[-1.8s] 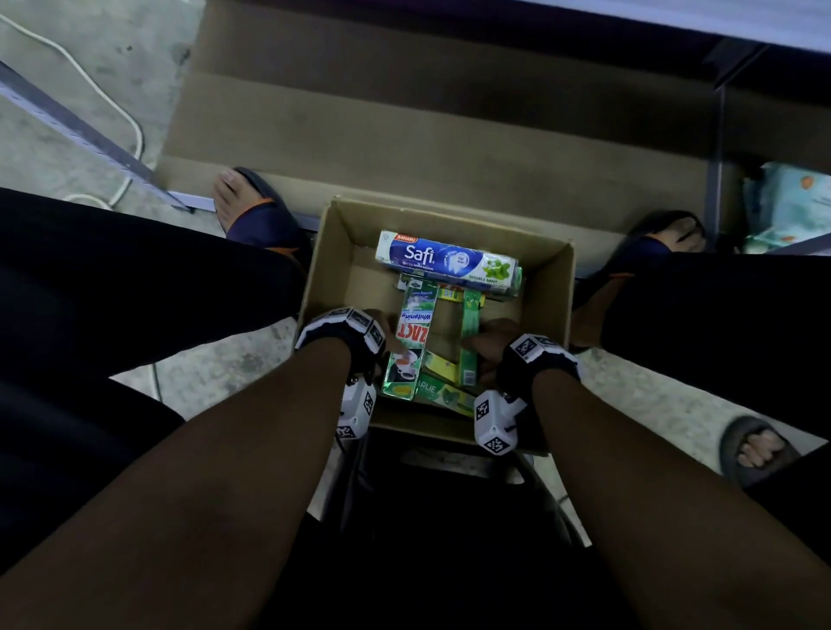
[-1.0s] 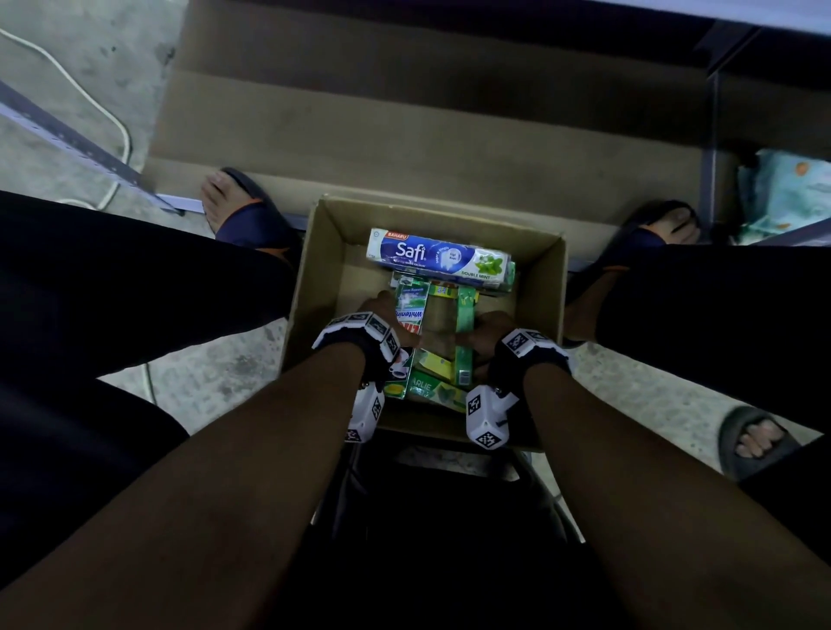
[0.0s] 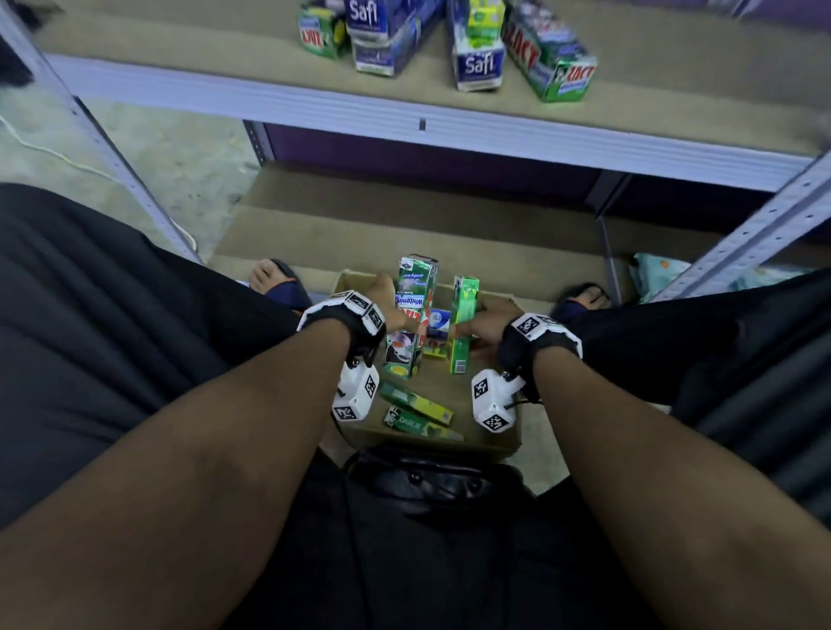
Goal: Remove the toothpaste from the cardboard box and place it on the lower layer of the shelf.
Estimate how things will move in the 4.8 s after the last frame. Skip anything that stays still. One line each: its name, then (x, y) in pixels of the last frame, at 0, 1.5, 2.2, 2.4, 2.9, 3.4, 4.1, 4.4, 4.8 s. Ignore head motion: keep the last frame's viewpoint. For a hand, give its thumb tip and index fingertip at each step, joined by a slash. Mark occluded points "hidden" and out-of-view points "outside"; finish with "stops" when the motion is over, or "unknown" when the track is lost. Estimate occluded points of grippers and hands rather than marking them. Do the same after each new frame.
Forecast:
green Zact toothpaste box: (409, 314) outside outside outside outside outside outside hidden hidden
green and yellow Darlie toothpaste box: (462, 323) (532, 24) (527, 25) (532, 10) (537, 3) (537, 3) hidden hidden hidden
blue and white Safi toothpaste box: (439, 322) (439, 322) (439, 322) (439, 322) (439, 322) (439, 322) (439, 322) (419, 318) (416, 322)
left hand: (425, 328)/(397, 291) outside outside outside (486, 47)/(473, 20) (426, 202)/(421, 194) (390, 344)/(390, 342) (389, 357)/(384, 362) (394, 370)/(391, 371)
right hand: (449, 336)/(456, 319) (524, 16)/outside outside outside (553, 50)/(545, 48) (494, 209)/(491, 210) (457, 345)/(457, 348) (455, 341)/(453, 319) (448, 347)/(451, 318)

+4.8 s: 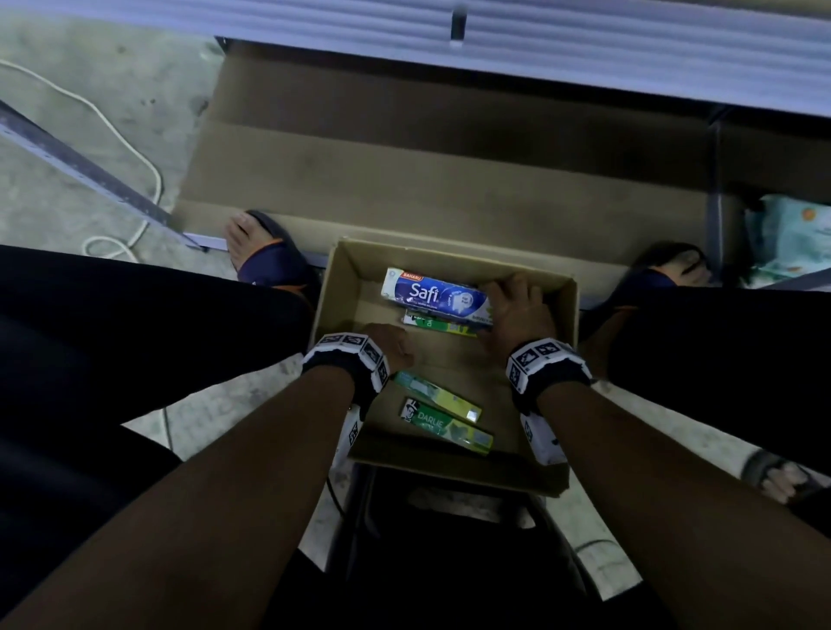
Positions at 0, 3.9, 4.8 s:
blue and white Safi toothpaste box: (441, 297) (472, 382) (522, 365)
green and yellow Darlie toothpaste box: (438, 396) (411, 360) (425, 337)
left hand: (412, 360)/(409, 359) (403, 392)/(395, 385) (416, 401)/(399, 345)
right hand: (481, 333)/(488, 292) (456, 383)/(474, 391) (484, 382)/(515, 348)

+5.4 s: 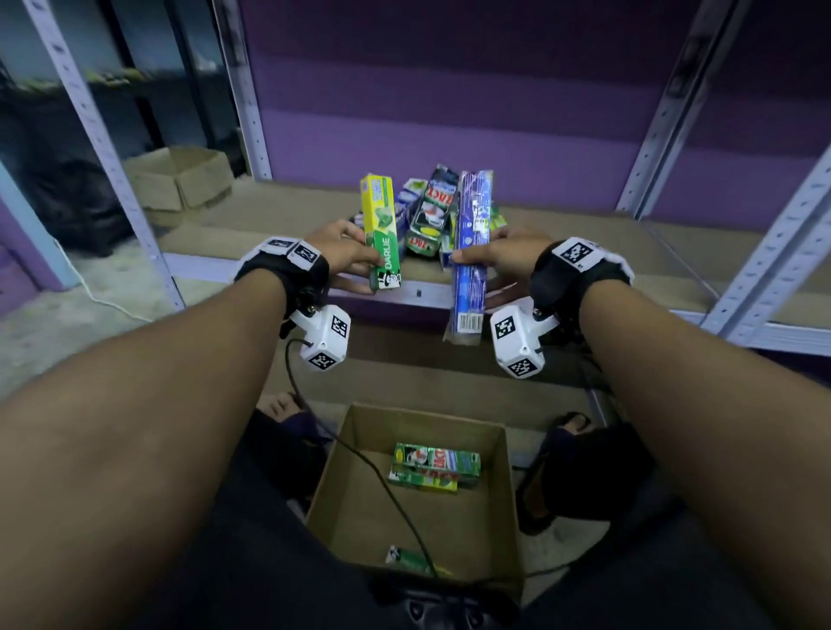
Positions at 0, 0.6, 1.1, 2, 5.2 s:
blue and white Safi toothpaste box: (471, 255) (481, 208) (470, 211) (466, 204) (466, 204)
green and yellow Darlie toothpaste box: (380, 231) (369, 202) (376, 208) hidden hidden
green Zact toothpaste box: (438, 460) (438, 460) (438, 460) (438, 460) (435, 488)
left hand: (383, 264)/(367, 241) (367, 189)/(363, 194) (372, 196)/(368, 205) (406, 208)/(399, 209) unknown
right hand: (450, 261)/(466, 257) (456, 190)/(484, 194) (433, 187)/(471, 193) (478, 216)/(479, 222) (446, 494)/(456, 507)

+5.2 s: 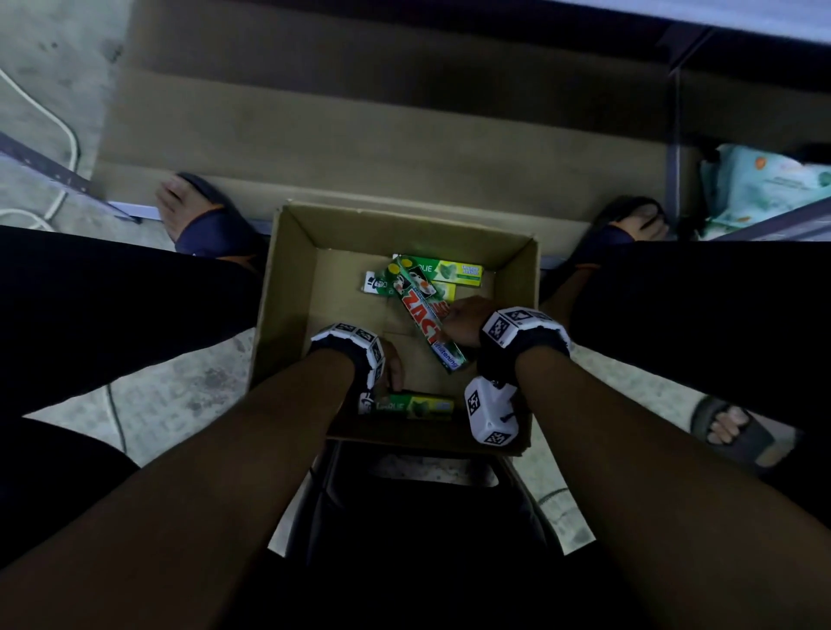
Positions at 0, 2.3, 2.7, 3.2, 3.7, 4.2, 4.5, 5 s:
green and yellow Darlie toothpaste box: hidden (388, 335) (386, 320) (378, 299) (355, 261) hidden hidden outside
green Zact toothpaste box: (426, 313) (442, 370) (446, 344) (457, 309) (457, 298) hidden hidden hidden
right hand: (440, 315)/(451, 330) (428, 369)/(450, 360) (432, 362)/(441, 363) (427, 337)/(472, 284) (412, 330)/(462, 258) outside unknown

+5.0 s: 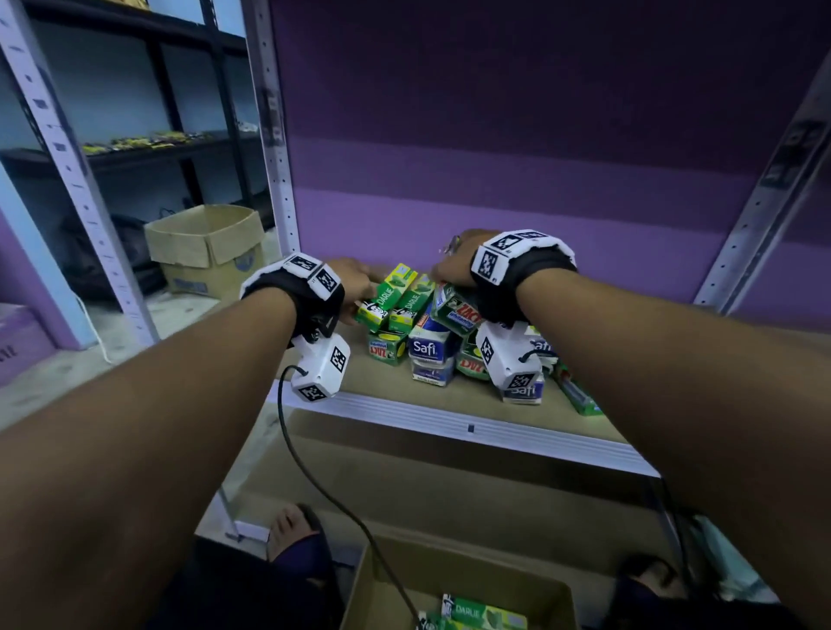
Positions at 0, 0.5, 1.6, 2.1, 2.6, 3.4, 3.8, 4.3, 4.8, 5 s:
green and yellow Darlie toothpaste box: (386, 296) (392, 305) (392, 324) stops
green and yellow Darlie toothpaste box: (484, 614) (484, 614) (484, 614) (484, 614) (484, 614) (478, 612) (479, 616) outside stops
left hand: (373, 292)/(386, 284) (395, 298)/(391, 292) (444, 390)/(435, 368) (447, 517)/(450, 507) (427, 617)/(431, 607) outside/(429, 628) outside outside outside outside
right hand: (438, 280)/(456, 275) (434, 285)/(448, 283) (531, 426)/(522, 410) (525, 551)/(518, 544) outside/(514, 621) outside/(502, 610) outside/(507, 617) outside outside outside/(485, 629)

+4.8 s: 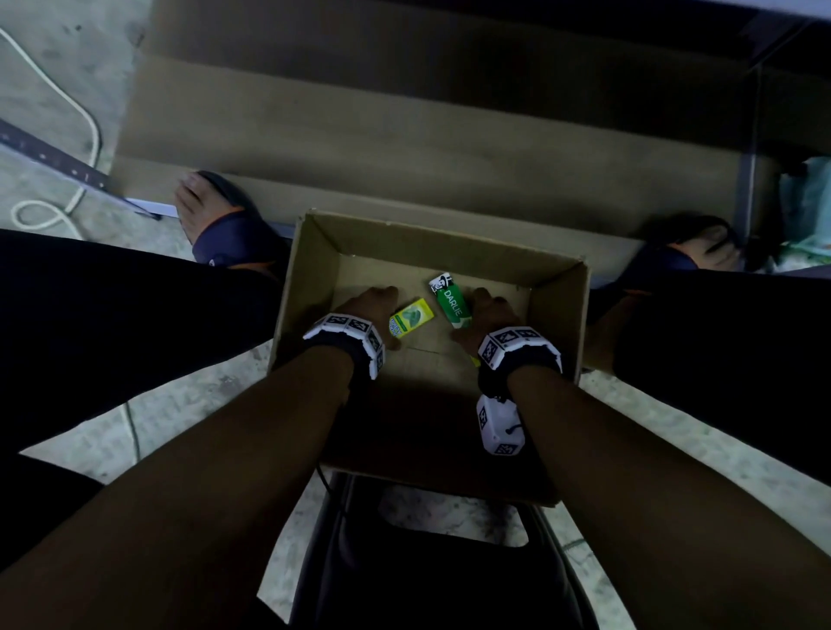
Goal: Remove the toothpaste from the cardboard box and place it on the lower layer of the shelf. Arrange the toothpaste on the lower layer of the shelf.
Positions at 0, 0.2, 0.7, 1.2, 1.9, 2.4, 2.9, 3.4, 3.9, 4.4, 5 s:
green and yellow Darlie toothpaste box: (400, 323) (402, 321) (397, 324) (407, 312) (412, 295) (412, 236) hidden hidden hidden hidden hidden
green and yellow Darlie toothpaste box: (457, 312) (458, 311) (466, 319) (476, 310) (527, 326) hidden hidden hidden hidden hidden hidden
left hand: (401, 346)/(390, 304) (402, 341)/(393, 309) (404, 336)/(384, 308) (417, 326)/(395, 299) (431, 300)/(388, 262) (473, 171)/(335, 65) unknown
right hand: (450, 333)/(471, 298) (454, 331)/(468, 295) (454, 336)/(477, 309) (462, 325)/(490, 297) (495, 290)/(542, 250) (609, 192)/(783, 91) unknown

